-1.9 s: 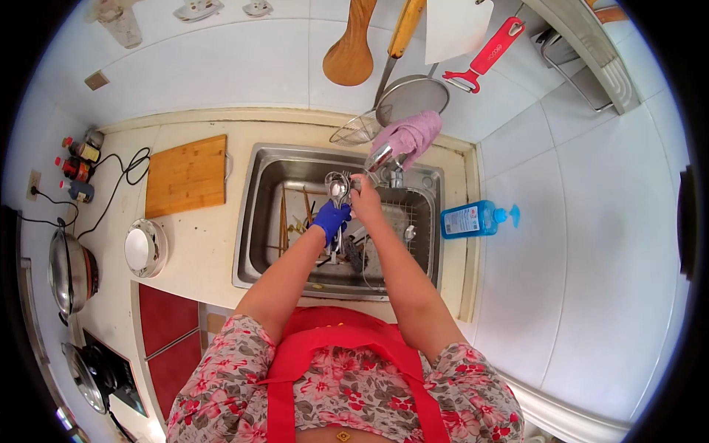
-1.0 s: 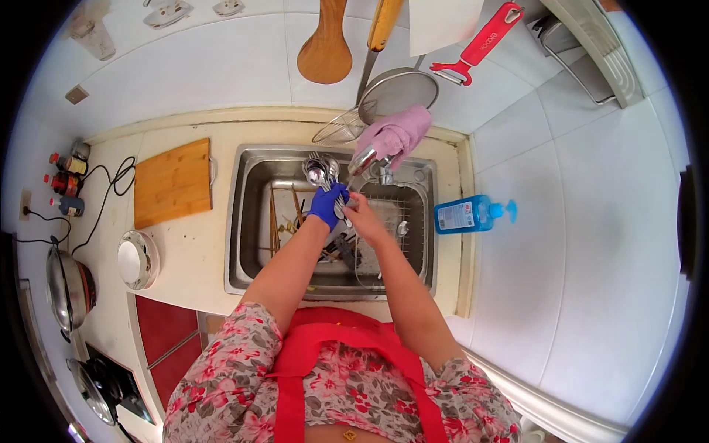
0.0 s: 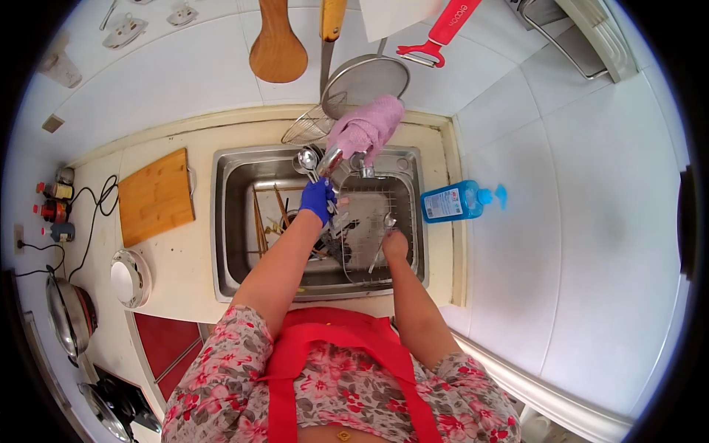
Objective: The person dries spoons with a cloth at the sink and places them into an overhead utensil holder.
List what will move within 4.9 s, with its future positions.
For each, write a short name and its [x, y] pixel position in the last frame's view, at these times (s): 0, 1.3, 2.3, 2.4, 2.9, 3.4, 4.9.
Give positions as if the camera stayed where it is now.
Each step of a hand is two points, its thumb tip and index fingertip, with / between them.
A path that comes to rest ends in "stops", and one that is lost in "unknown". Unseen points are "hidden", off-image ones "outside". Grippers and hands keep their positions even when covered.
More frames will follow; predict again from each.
bunch of steel spoons and forks: [315, 175] [287, 211] [283, 208] [288, 209] stops
single steel spoon: [385, 235] [310, 196] [305, 192] [312, 191] [310, 191] [319, 197] [312, 192]
left hand: [326, 178]/[326, 181] [307, 221]/[307, 224] [301, 218]/[301, 221] [306, 220]/[306, 226] [303, 217]/[301, 224] [305, 219]/[302, 220] [307, 214]/[304, 212]
right hand: [386, 232]/[388, 234] [309, 198]/[310, 196] [306, 179]/[303, 175] [315, 177]/[310, 176] [311, 177]/[311, 178] [318, 181]/[317, 181] [312, 205]/[311, 203]

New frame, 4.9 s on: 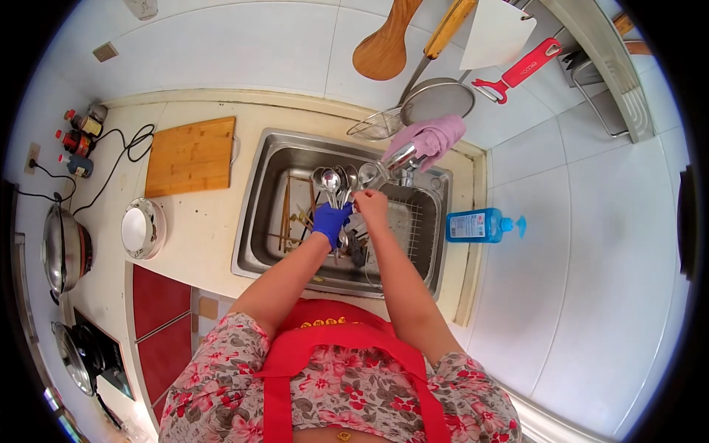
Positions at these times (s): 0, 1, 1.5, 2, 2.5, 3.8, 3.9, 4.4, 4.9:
bunch of steel spoons and forks: [333, 193] [341, 190] [337, 203] [314, 201] [325, 206] [332, 200] stops
single steel spoon: [362, 185] [369, 182] [369, 186] [365, 196] [368, 194] [379, 166] [376, 165] [358, 166] [373, 168]
left hand: [350, 205]/[347, 203] [357, 202]/[355, 200] [352, 217]/[351, 215] [327, 207]/[329, 211] [337, 213]/[339, 213] [349, 215]/[347, 213] [346, 218]/[345, 217] [344, 209]/[345, 210] [347, 210]/[347, 209]
right hand: [355, 198]/[354, 197] [362, 197]/[358, 192] [377, 167]/[372, 164] [368, 178]/[362, 179] [381, 162]/[376, 158] [363, 178]/[365, 181] [359, 179]/[366, 178] [348, 185]/[346, 185] [358, 180]/[360, 182]

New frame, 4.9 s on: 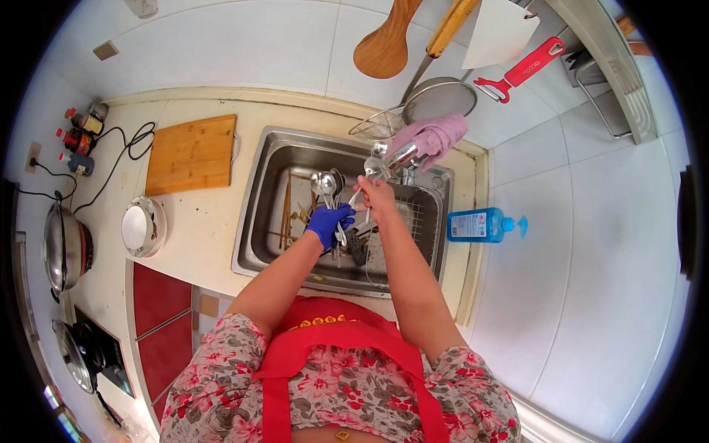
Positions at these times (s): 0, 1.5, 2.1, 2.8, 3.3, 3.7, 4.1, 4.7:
bunch of steel spoons and forks: [329, 196] [317, 196] [323, 193] [313, 196] [310, 196] [313, 196] [338, 193] [324, 200]
single steel spoon: [374, 166] [387, 197] [381, 201] [382, 218] hidden hidden hidden hidden
left hand: [348, 209]/[348, 207] [331, 201]/[334, 201] [342, 207]/[343, 204] [330, 203]/[330, 205] [329, 204]/[328, 206] [327, 201]/[331, 205] [346, 203]/[352, 205] [341, 211]/[342, 209]
right hand: [360, 178]/[362, 180] [385, 175]/[382, 171] [378, 180]/[374, 177] [373, 222]/[367, 218] [387, 202]/[387, 198] [378, 192]/[381, 188] [357, 188]/[359, 191] [363, 178]/[357, 178]

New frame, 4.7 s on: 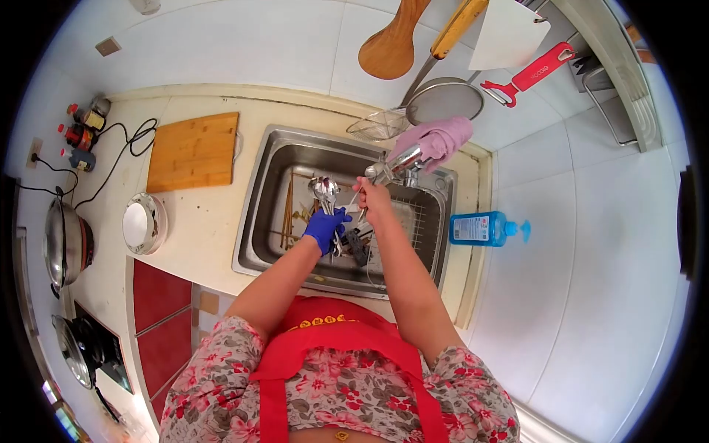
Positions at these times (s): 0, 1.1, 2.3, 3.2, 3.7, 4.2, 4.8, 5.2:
bunch of steel spoons and forks: [327, 200] [349, 192] [342, 186] [359, 177] [355, 181] [359, 184] [348, 196] [342, 194]
left hand: [344, 212]/[344, 210] [358, 208]/[360, 206] [355, 199]/[356, 199] [367, 189]/[366, 193] [370, 187]/[368, 194] [373, 196]/[375, 193] [364, 211]/[363, 212] [357, 211]/[357, 214]
right hand: [366, 179]/[360, 179] [362, 189]/[366, 190] [378, 176]/[375, 177] [380, 179]/[378, 182] [365, 205]/[369, 208] [374, 206]/[377, 205] [370, 187]/[372, 189] [367, 184]/[367, 190]

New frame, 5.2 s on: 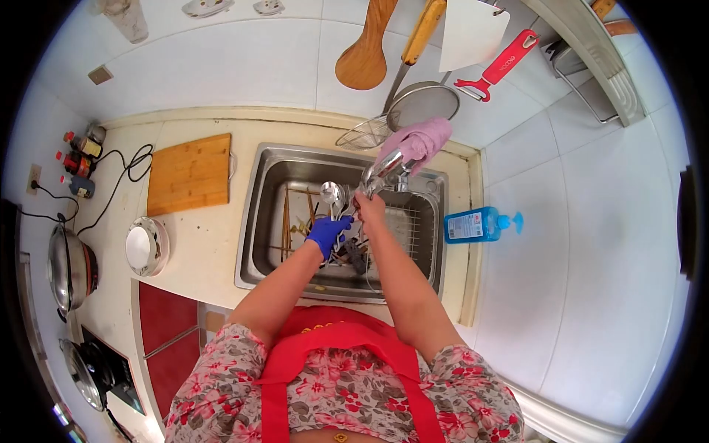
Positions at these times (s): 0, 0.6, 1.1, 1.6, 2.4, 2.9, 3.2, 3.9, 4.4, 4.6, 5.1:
bunch of steel spoons and forks: [335, 204] [334, 198] [320, 197] [340, 179] [331, 192] [338, 193] [346, 190] [347, 189] [353, 191] [364, 195] [368, 195]
left hand: [349, 219]/[350, 222] [346, 209]/[348, 213] [340, 205]/[342, 206] [361, 189]/[361, 184] [339, 204]/[343, 204] [350, 211]/[352, 215] [356, 209]/[357, 214] [349, 208]/[349, 215] [348, 206]/[353, 217] [361, 212]/[364, 222] [350, 215]/[350, 218]
right hand: [358, 193]/[359, 198] [357, 187]/[355, 196] [364, 188]/[362, 189] [380, 201]/[381, 197] [364, 191]/[362, 195] [358, 187]/[363, 190] [364, 186]/[367, 188] [381, 178]/[380, 180] [369, 186]/[373, 187] [365, 192]/[370, 192] [365, 190]/[370, 192]

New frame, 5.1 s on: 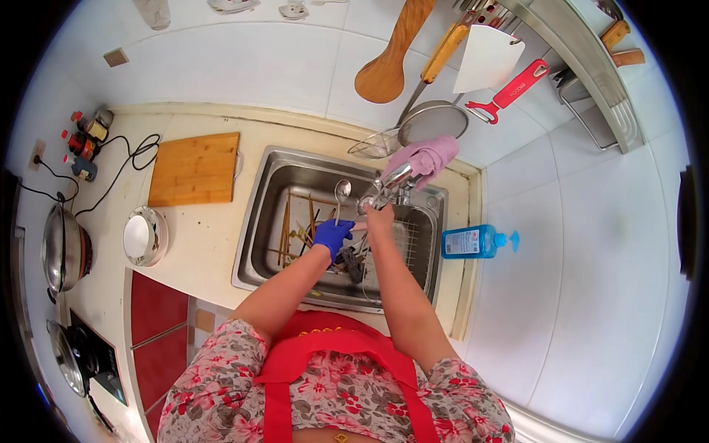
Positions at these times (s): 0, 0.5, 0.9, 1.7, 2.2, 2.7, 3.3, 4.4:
bunch of steel spoons and forks: [371, 205] [379, 206] [384, 202] [372, 212] [376, 211] [394, 209] [396, 212] [363, 207]
left hand: [354, 223]/[353, 226] [352, 216]/[354, 211] [367, 207]/[368, 209] [357, 221]/[348, 243] [348, 221]/[343, 232] [375, 197]/[378, 195] [380, 191]/[380, 201] [368, 204]/[373, 211]
right hand: [369, 200]/[373, 202] [375, 196]/[376, 198] [381, 193]/[380, 193] [367, 201]/[371, 201] [372, 201]/[372, 205] [382, 206]/[387, 207] [389, 212]/[393, 215] [362, 226]/[365, 217]

